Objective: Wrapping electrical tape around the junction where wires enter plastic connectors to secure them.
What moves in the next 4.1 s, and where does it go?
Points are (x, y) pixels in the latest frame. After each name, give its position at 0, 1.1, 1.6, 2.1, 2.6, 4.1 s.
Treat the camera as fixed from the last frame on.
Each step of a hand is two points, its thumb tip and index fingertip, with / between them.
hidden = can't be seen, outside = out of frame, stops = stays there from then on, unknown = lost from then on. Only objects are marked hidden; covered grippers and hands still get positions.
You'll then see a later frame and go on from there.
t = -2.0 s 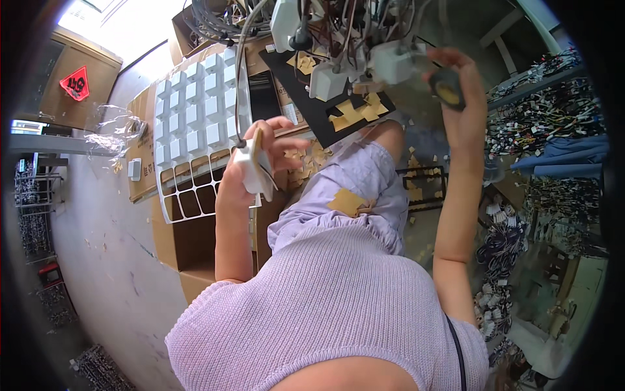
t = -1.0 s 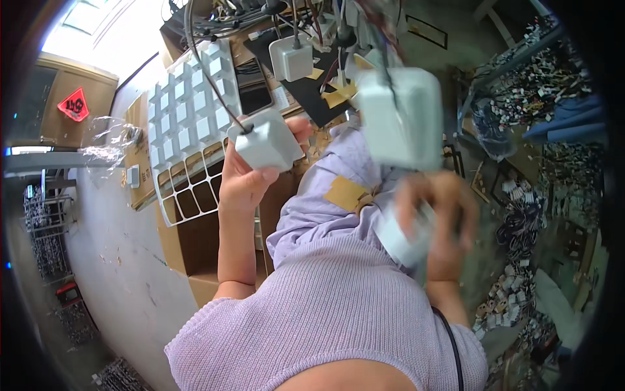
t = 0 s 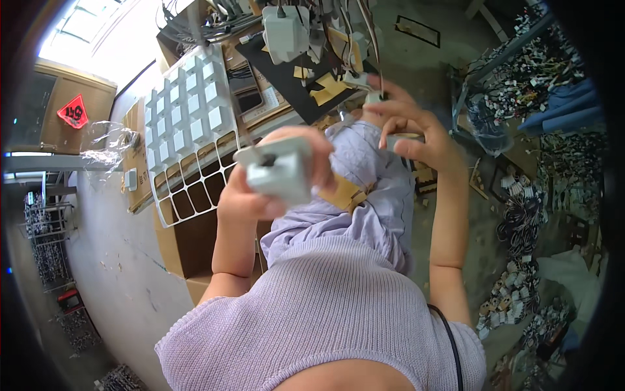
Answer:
gray electrical tape roll: (404, 138) (382, 150) (379, 153) (324, 133) (338, 157) (363, 158)
white wired plastic connector: (279, 172) (344, 158) (346, 150) (352, 184) (340, 216) (328, 164)
left hand: (270, 210)/(324, 147) (353, 177)/(355, 125) (353, 165)/(352, 119) (350, 196)/(388, 178) (322, 213)/(373, 250) (338, 187)/(355, 175)
right hand: (400, 150)/(377, 116) (366, 176)/(371, 125) (376, 175)/(356, 128) (382, 149)/(361, 93) (371, 184)/(352, 177) (362, 179)/(348, 139)

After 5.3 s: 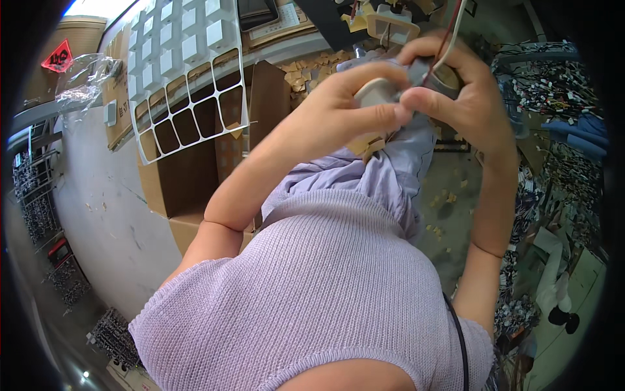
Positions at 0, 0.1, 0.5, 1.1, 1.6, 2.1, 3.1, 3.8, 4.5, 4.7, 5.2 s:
gray electrical tape roll: (441, 78) (400, 87) (397, 84) (393, 80) (390, 78) (388, 91) (433, 106) (401, 118) (383, 96) (406, 78) (427, 107)
white wired plastic connector: (379, 98) (366, 89) (371, 161) (312, 188) hidden hidden hidden hidden hidden hidden hidden
white wired plastic connector: hidden hidden hidden hidden hidden hidden (383, 100) (383, 81) (383, 173) (384, 147) (364, 110)
left hand: (402, 111)/(404, 89) (393, 94)/(390, 63) (394, 126)/(412, 153) (295, 211)/(331, 198) (297, 20)/outside outside (389, 126)/(404, 58) (396, 100)/(398, 43) (369, 165)/(409, 224) (386, 155)/(413, 171) (372, 126)/(391, 128)
right hand: (410, 103)/(405, 60) (424, 108)/(415, 79) (378, 125)/(370, 102) (437, 237)/(432, 215) (383, 51)/(366, 46) (392, 62)/(371, 67) (417, 136)/(427, 72) (399, 191)/(417, 59) (415, 131)/(403, 123) (423, 118)/(408, 112) (428, 126)/(410, 92)

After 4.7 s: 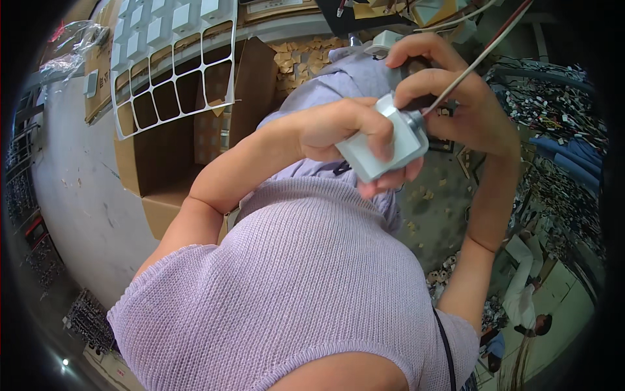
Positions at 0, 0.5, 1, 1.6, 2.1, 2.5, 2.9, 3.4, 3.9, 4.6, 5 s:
gray electrical tape roll: (414, 73) (430, 107) (399, 87) (428, 112) (375, 50) (424, 136) (369, 67) (437, 113) (424, 94) (407, 91) (383, 113)
white wired plastic connector: (382, 142) (364, 100) (362, 152) (364, 108) (379, 93) (367, 159) (378, 105) (365, 115) (375, 118) (378, 127) (372, 132)
left hand: (384, 151)/(408, 169) (371, 118)/(388, 122) (356, 155)/(382, 197) (372, 125)/(390, 134) (386, 119)/(389, 99) (362, 156)/(396, 202) (386, 125)/(388, 108) (375, 134)/(389, 132) (378, 138)/(381, 110) (378, 155)/(390, 139) (381, 136)/(393, 118)
right hand: (424, 117)/(411, 109) (428, 126)/(416, 88) (410, 131)/(398, 123) (433, 132)/(403, 101) (468, 118)/(418, 83) (422, 175)/(394, 116) (452, 122)/(418, 95) (417, 122)/(409, 91) (397, 102)/(396, 66) (392, 121)/(391, 55) (412, 132)/(410, 104)

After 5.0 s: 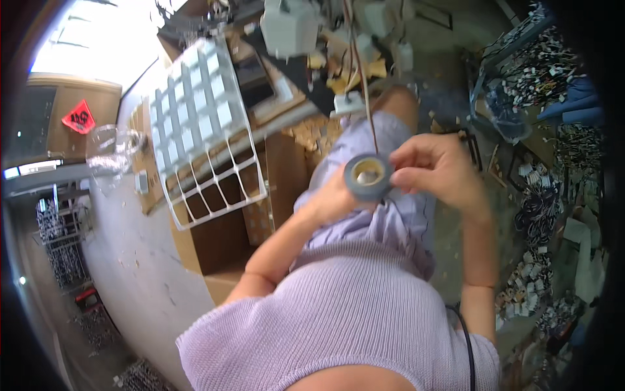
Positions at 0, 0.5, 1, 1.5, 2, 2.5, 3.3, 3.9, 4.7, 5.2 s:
gray electrical tape roll: (368, 177) (390, 169) (442, 169) (488, 171) (449, 171) (439, 171) (392, 39) (400, 41) (263, 27) (375, 14)
white wired plastic connector: (369, 194) (360, 203) (368, 206) (332, 191) hidden hidden hidden hidden hidden hidden
white wired plastic connector: hidden hidden hidden hidden outside (238, 73) (291, 58) (338, 75) (391, 65) (433, 128)
left hand: (379, 194)/(386, 174) (355, 225)/(385, 219) (357, 238)/(377, 220) (317, 170)/(335, 121) outside (208, 122)/(254, 32) (323, 83)/(314, 11) (365, 108)/(340, 54) (394, 98)/(409, 55) (374, 149)/(448, 226)
right hand: (394, 184)/(388, 160) (372, 192)/(365, 162) (389, 212)/(397, 206) (528, 144)/(517, 162) (475, 138)/(457, 158) (463, 140)/(441, 154) (365, 60)/outside (371, 103)/outside outside (502, 71)/(440, 42)

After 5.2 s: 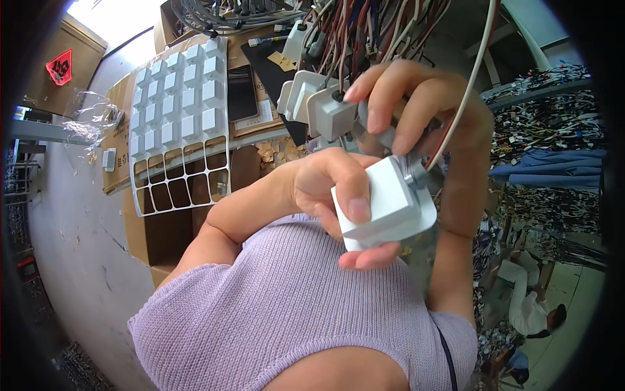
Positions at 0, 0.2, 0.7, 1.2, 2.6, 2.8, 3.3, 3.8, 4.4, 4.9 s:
gray electrical tape roll: (376, 122) (401, 107) (436, 132) (393, 120) (397, 147) (436, 121) (405, 96) (367, 114) (395, 158) (416, 200)
white wired plastic connector: (384, 202) (392, 183) (381, 114) (391, 181) (385, 204) (376, 169) (383, 155) (374, 143) (353, 169) (354, 187)
left hand: (350, 207)/(381, 252) (370, 197)/(402, 215) (390, 147)/(395, 124) (369, 180)/(407, 211) (360, 223)/(388, 234) (369, 195)/(397, 194) (386, 185)/(389, 161) (386, 156)/(388, 128) (350, 195)/(366, 168) (342, 205)/(367, 179)
right hand: (436, 176)/(406, 155) (422, 150)/(411, 140) (424, 160)/(416, 111) (446, 216)/(380, 86) (440, 208)/(368, 137) (430, 167)/(409, 124) (393, 111)/(397, 54) (428, 160)/(410, 101) (409, 171)/(412, 161) (447, 179)/(417, 199)

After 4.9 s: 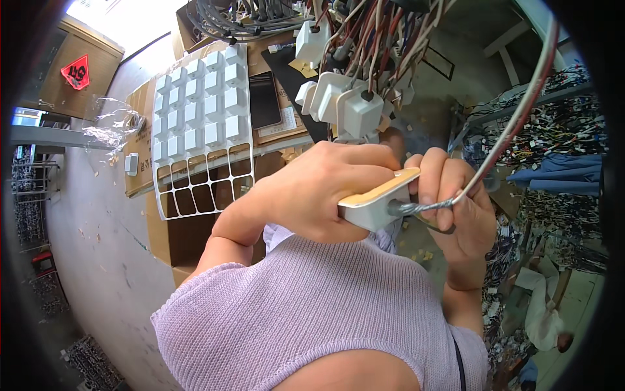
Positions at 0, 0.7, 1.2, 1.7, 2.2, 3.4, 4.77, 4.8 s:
gray electrical tape roll: (436, 219) (479, 242) (442, 196) (400, 154) (361, 121) (417, 163) (397, 157) (397, 156)
white wired plastic connector: (377, 202) (383, 223) (279, 107) (256, 93) (265, 49) hidden hidden hidden
white wired plastic connector: hidden hidden hidden hidden (312, 115) (375, 149) (387, 231) (387, 230)
left hand: (365, 219)/(390, 195) (357, 213)/(360, 197) (291, 128)/(306, 88) (254, 87)/(261, 67) (275, 85)/(212, 47) (380, 173)/(392, 119) (371, 229)/(412, 273) (373, 227)/(412, 270)
right hand: (467, 200)/(438, 217) (510, 226)/(498, 230) (357, 118)/(357, 118) (327, 68)/(320, 76) (358, 74)/(326, 77) (404, 191)/(403, 139) (433, 202)/(412, 175) (432, 199)/(412, 177)

